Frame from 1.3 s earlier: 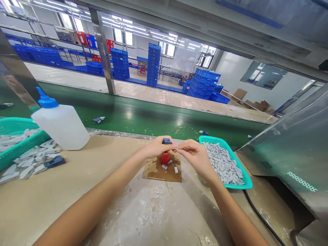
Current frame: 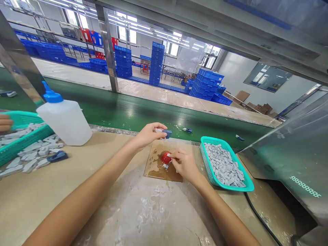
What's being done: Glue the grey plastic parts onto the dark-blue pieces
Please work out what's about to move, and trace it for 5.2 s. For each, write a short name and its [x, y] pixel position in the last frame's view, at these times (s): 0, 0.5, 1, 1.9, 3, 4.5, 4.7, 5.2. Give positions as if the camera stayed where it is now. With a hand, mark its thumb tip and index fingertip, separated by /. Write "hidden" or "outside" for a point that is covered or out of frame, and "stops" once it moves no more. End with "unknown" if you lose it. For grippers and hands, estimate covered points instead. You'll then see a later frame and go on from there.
dark-blue piece with grey tip: [165, 134] [167, 136] [175, 143] [174, 145] [89, 118] [89, 118] [89, 118] hidden
dark-blue piece with grey tip: [187, 130] [187, 130] [187, 130] [187, 130] [153, 122] [147, 130] [149, 133] [151, 134]
small grey plastic part: [169, 155] [172, 153] [180, 143] [180, 144] hidden hidden hidden hidden
left hand: [168, 135]/[167, 130] [172, 139]/[171, 134] [180, 146]/[178, 142] [181, 143]/[179, 141] [150, 124]/[152, 122] [160, 137]/[161, 133] [162, 137]/[162, 133] [164, 142]/[164, 138]
right hand: [173, 157]/[168, 160] [178, 153]/[171, 155] [184, 146]/[182, 146] [184, 149]/[177, 148] [212, 149]/[207, 148] [173, 157]/[168, 160] stops

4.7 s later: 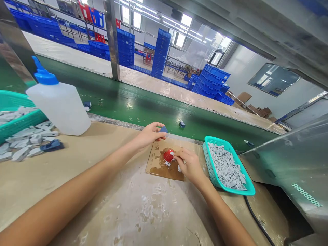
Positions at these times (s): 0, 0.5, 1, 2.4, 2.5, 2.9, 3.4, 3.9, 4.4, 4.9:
white glue bottle with blue nozzle: [60, 107] [60, 107] [60, 107] [60, 107] [60, 107] [60, 107] [60, 107] [128, 134] [143, 158] [143, 154]
dark-blue piece with grey tip: [162, 131] [165, 133] [176, 145] [155, 105] [158, 107] [174, 115] stops
dark-blue piece with grey tip: [182, 124] [182, 124] [182, 124] [182, 124] [182, 124] [151, 113] [136, 144] stops
small grey plastic part: [172, 154] [172, 153] [179, 147] hidden hidden hidden hidden hidden hidden hidden
left hand: [167, 134]/[167, 129] [169, 139]/[169, 135] [176, 152]/[178, 150] [129, 111]/[123, 108] unknown
right hand: [176, 155]/[171, 158] [177, 154]/[172, 157] [183, 150]/[179, 149] [210, 149]/[207, 150] [211, 149]/[207, 150] [213, 152]/[208, 150] stops

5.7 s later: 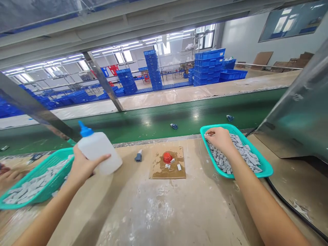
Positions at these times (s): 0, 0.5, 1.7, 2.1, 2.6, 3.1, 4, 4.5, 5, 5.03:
white glue bottle with blue nozzle: [108, 151] [92, 143] stops
dark-blue piece with grey tip: [174, 126] [174, 126] [131, 130] [130, 130] [140, 134] [147, 138] [150, 140] [157, 131] [137, 128] [137, 128]
small grey plastic part: [207, 135] [205, 129] [168, 152] [166, 155] [164, 152] [164, 145] [168, 143] hidden hidden hidden
right hand: [208, 136]/[205, 136] [208, 132]/[202, 128] [171, 154]/[168, 156] [170, 155]/[167, 158] [167, 152]/[164, 156] [168, 147]/[164, 149] [171, 145]/[167, 144] [180, 138]/[175, 134] [208, 138]/[207, 139] [208, 138]/[207, 139]

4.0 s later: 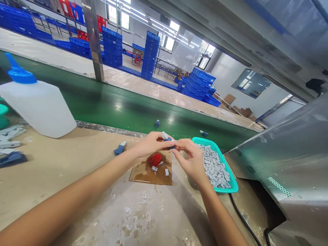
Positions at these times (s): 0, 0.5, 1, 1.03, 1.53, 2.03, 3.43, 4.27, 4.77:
dark-blue piece with grey tip: [168, 141] [169, 131] [128, 113] [128, 113] [115, 111] [106, 111] [106, 111] hidden hidden
dark-blue piece with grey tip: [157, 124] [157, 124] [157, 124] [157, 124] [157, 124] [147, 114] [146, 127] [156, 130] [167, 139]
small grey plastic part: hidden hidden hidden hidden hidden hidden [161, 157] [162, 152] [173, 142]
left hand: [176, 144]/[176, 143] [167, 132]/[165, 131] [130, 115]/[128, 114] [130, 115]/[128, 114] [119, 116]/[118, 111] [133, 118]/[133, 114] [151, 135]/[153, 126] [160, 135]/[160, 130] [169, 146]/[168, 143]
right hand: [175, 150]/[172, 147] [184, 144]/[180, 138] [197, 149]/[194, 149] [197, 149]/[194, 149] [200, 153]/[194, 152] [204, 151]/[197, 150] [164, 158]/[160, 160] [167, 154]/[161, 157] [177, 145]/[173, 144]

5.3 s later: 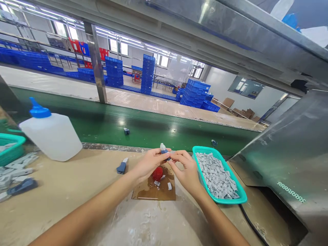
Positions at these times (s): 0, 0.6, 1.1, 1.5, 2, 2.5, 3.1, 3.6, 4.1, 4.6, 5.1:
dark-blue piece with grey tip: [165, 152] [146, 144] [129, 136] [129, 136] [129, 136] [129, 136] [129, 136] [129, 136] hidden hidden hidden
dark-blue piece with grey tip: [127, 131] [127, 131] [115, 123] [157, 153] [150, 154] [140, 147] [151, 153] [146, 153] [158, 156] [160, 157] [164, 160]
small grey plastic part: hidden hidden [197, 147] [175, 158] [165, 163] [161, 170] [163, 163] [169, 157] [171, 155] [167, 157] hidden
left hand: [173, 154]/[172, 152] [142, 137]/[142, 130] [116, 127]/[116, 116] [169, 156]/[170, 155] [161, 159]/[163, 156] [149, 146]/[150, 142] [160, 156]/[160, 152] [155, 145]/[154, 149] [163, 157]/[165, 153] [165, 157]/[166, 154] [166, 157]/[168, 154]
right hand: [170, 161]/[166, 159] [207, 165]/[198, 164] [196, 150]/[194, 146] [178, 158]/[175, 159] [169, 165]/[165, 168] [165, 172]/[161, 176] [167, 165]/[163, 169] [172, 161]/[171, 160] [173, 159]/[171, 157] [171, 161]/[166, 160] [166, 166]/[159, 166]

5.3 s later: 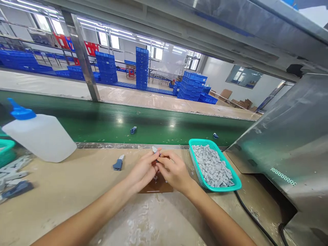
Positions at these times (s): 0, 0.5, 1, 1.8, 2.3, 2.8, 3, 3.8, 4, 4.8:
dark-blue piece with grey tip: [156, 153] [110, 129] [57, 129] [57, 129] [57, 129] hidden hidden hidden hidden hidden
dark-blue piece with grey tip: [134, 130] [134, 130] [119, 126] [150, 152] [135, 144] [141, 144] [142, 145] [153, 150] [156, 152] [162, 153]
small grey plastic part: hidden hidden hidden [162, 160] [157, 165] [157, 165] [157, 164] [163, 153] [164, 153] hidden
left hand: [162, 153]/[163, 150] [114, 133]/[113, 129] [117, 131]/[118, 130] [166, 159]/[158, 160] [147, 150]/[146, 148] [152, 148]/[151, 143] [153, 148]/[152, 142] [159, 154]/[162, 151] [162, 158]/[165, 154] [166, 152]/[165, 147]
right hand: [159, 162]/[151, 164] [203, 155]/[195, 154] [196, 148]/[195, 149] [166, 162]/[162, 165] [162, 165]/[158, 170] [161, 165]/[157, 171] [162, 164]/[156, 169] [167, 157]/[163, 158] [168, 156]/[165, 155] [168, 159]/[163, 159]

